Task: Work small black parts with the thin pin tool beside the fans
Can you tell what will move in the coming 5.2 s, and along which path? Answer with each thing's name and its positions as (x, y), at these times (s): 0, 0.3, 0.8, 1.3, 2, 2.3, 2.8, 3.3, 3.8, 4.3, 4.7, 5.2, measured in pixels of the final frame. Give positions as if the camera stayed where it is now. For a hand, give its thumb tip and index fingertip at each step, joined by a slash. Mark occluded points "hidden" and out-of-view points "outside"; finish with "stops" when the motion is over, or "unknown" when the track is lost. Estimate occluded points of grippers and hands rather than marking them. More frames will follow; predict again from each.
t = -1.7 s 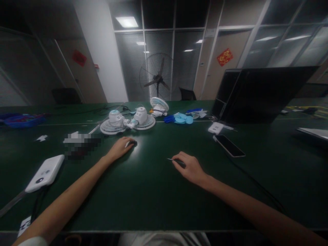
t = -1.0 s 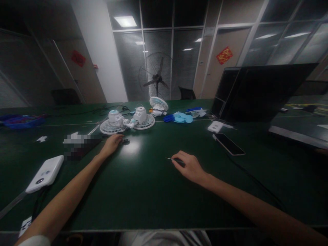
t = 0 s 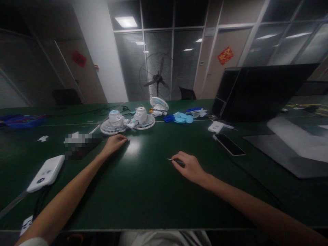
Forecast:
thin pin tool with black handle: (177, 162) (177, 162) (177, 162) (175, 168) (171, 169) (175, 165) (178, 161) stops
small round black part: (126, 141) (126, 141) (129, 143) (155, 166) (156, 167) (154, 166) (148, 158) (126, 142) stops
left hand: (127, 140)/(126, 140) (127, 141)/(126, 140) (131, 143)/(129, 142) (161, 170)/(162, 168) (161, 172)/(162, 168) (161, 171)/(161, 168) (150, 160)/(154, 157) (123, 139)/(126, 136) (126, 141)/(127, 141) (127, 138)/(127, 138) (127, 139)/(127, 138) (128, 141)/(129, 141)
right hand: (174, 163)/(172, 161) (175, 163)/(172, 161) (174, 164)/(172, 161) (172, 169)/(170, 168) (170, 173)/(167, 170) (172, 167)/(170, 164) (174, 163)/(172, 161) stops

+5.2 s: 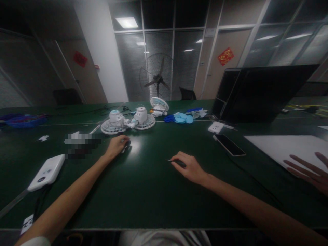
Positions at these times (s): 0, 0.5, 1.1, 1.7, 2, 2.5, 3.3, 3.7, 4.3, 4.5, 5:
small round black part: (128, 143) (127, 143) (128, 144) (127, 144) (127, 145) (126, 144) (127, 145) (127, 145) (150, 157) (159, 166) (159, 166)
left hand: (128, 141)/(130, 140) (129, 141)/(129, 139) (125, 144)/(129, 137) (125, 145)/(129, 142) (125, 146)/(129, 142) (126, 145)/(128, 143) (127, 145)/(129, 144) (127, 145)/(128, 143) (152, 160)/(154, 156) (162, 170)/(165, 165) (162, 170)/(165, 164)
right hand: (174, 164)/(171, 162) (174, 164)/(171, 162) (174, 164)/(171, 162) (174, 165)/(171, 163) (174, 165)/(171, 162) (174, 165)/(171, 163) (173, 165)/(171, 163) (173, 165)/(171, 163) (173, 166)/(170, 164) (172, 169)/(170, 166) (172, 169)/(170, 168)

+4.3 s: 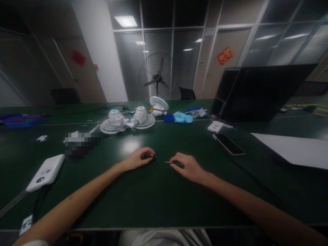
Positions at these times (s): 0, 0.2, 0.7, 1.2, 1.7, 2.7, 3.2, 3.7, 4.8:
small round black part: (150, 156) (159, 165) (159, 165) (159, 167) (137, 143) (123, 140) (123, 141) (123, 140) hidden
left hand: (152, 160)/(154, 156) (162, 169)/(165, 164) (162, 169)/(165, 164) (162, 174)/(167, 164) (136, 145)/(137, 140) (121, 144)/(120, 141) (119, 138)/(119, 136) (122, 137)/(122, 137) unknown

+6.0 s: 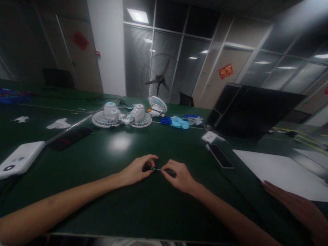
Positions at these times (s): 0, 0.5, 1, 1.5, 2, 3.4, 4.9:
small round black part: (150, 168) (150, 169) (150, 169) (153, 173) (147, 167) (128, 143) (120, 135)
left hand: (151, 172)/(158, 160) (153, 173)/(159, 162) (153, 174)/(158, 165) (156, 180)/(162, 169) (146, 173)/(154, 165) (126, 144)/(133, 142) (118, 135)/(123, 131)

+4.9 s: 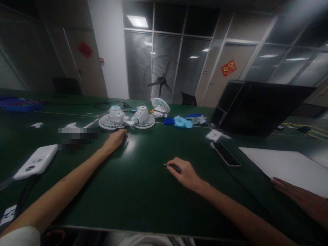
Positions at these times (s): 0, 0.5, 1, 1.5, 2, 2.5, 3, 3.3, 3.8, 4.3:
left hand: (124, 136)/(128, 133) (124, 135)/(127, 132) (124, 135)/(127, 132) (124, 136)/(128, 132) (124, 138)/(129, 134) (122, 137)/(128, 134) (123, 138)/(127, 137) (124, 137)/(128, 137) (124, 137)/(124, 136) (124, 138)/(125, 139)

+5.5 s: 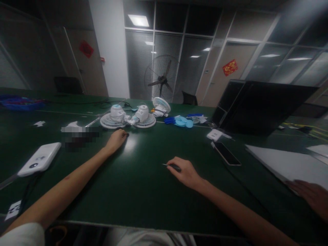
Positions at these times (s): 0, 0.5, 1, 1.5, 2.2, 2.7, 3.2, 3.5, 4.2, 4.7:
small round black part: (126, 135) (126, 135) (126, 135) (127, 135) (127, 136) (151, 157) (158, 165) (158, 165) (160, 166) (157, 164)
left hand: (126, 136)/(127, 136) (126, 136)/(126, 134) (126, 136)/(127, 133) (126, 137)/(127, 136) (127, 137)/(128, 135) (150, 159)/(154, 158) (157, 168)/(162, 164) (157, 167)/(162, 164) (161, 172)/(166, 164) (158, 168)/(166, 159)
right hand: (170, 168)/(167, 167) (169, 168)/(167, 166) (170, 168)/(167, 166) (169, 168)/(167, 167) (170, 168)/(167, 167) (169, 168)/(167, 167) (169, 168)/(167, 168) (169, 170)/(167, 168) (168, 169)/(164, 166) (172, 162)/(171, 161)

